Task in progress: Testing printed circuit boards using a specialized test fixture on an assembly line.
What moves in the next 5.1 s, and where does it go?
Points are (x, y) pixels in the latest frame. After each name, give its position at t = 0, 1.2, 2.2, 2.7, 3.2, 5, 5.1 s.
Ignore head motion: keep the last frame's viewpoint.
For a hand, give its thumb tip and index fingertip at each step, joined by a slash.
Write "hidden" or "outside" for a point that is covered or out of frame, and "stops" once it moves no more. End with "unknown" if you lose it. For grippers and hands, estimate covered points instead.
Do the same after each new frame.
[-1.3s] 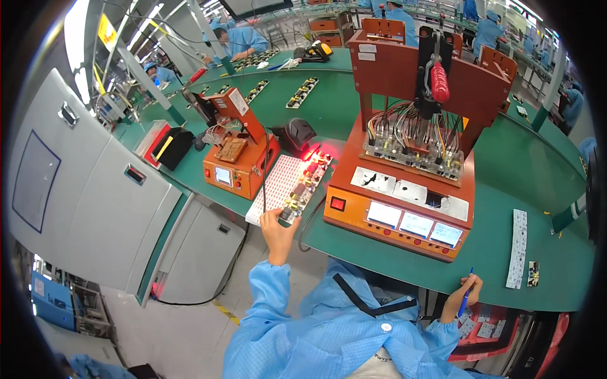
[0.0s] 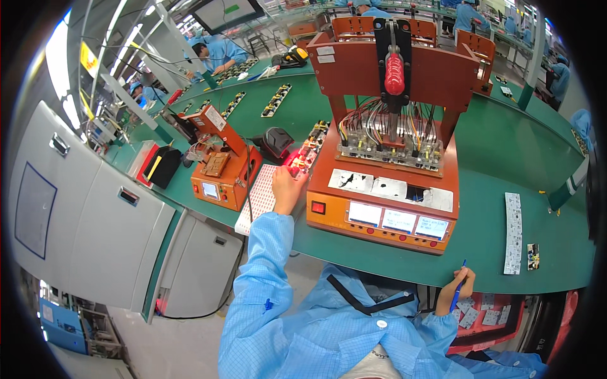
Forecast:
blue pen: (458, 288) (467, 279) (459, 252) (448, 247) (448, 247) (443, 248) (443, 247)
long circuit board panel: (308, 150) hidden hidden hidden hidden (323, 115) (323, 115)
long circuit board panel with white underside: (513, 233) (513, 233) (462, 216) stops
test fixture clamp lever with red handle: (394, 73) (406, 53) hidden hidden hidden hidden hidden
left hand: (306, 175)/(291, 170) (404, 67)/(410, 61) (423, 84)/(415, 78) stops
right hand: (466, 270)/(461, 271) (473, 259)/(471, 261) (459, 233)/(465, 232) (446, 228)/(451, 228) (444, 230)/(450, 227) stops

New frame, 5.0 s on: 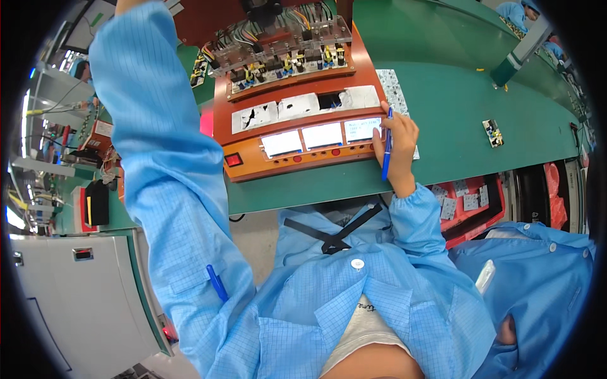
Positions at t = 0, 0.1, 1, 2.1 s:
blue pen: (387, 147) (386, 146) (382, 96) (473, 169)
long circuit board panel with white underside: (397, 106) (397, 106) (397, 106) (424, 115)
long circuit board panel: (289, 69) (289, 69) (295, 79) (342, 182)
right hand: (379, 131)/(384, 125) (379, 130)/(384, 123) (359, 93)/(369, 76) (450, 153)/(450, 149)

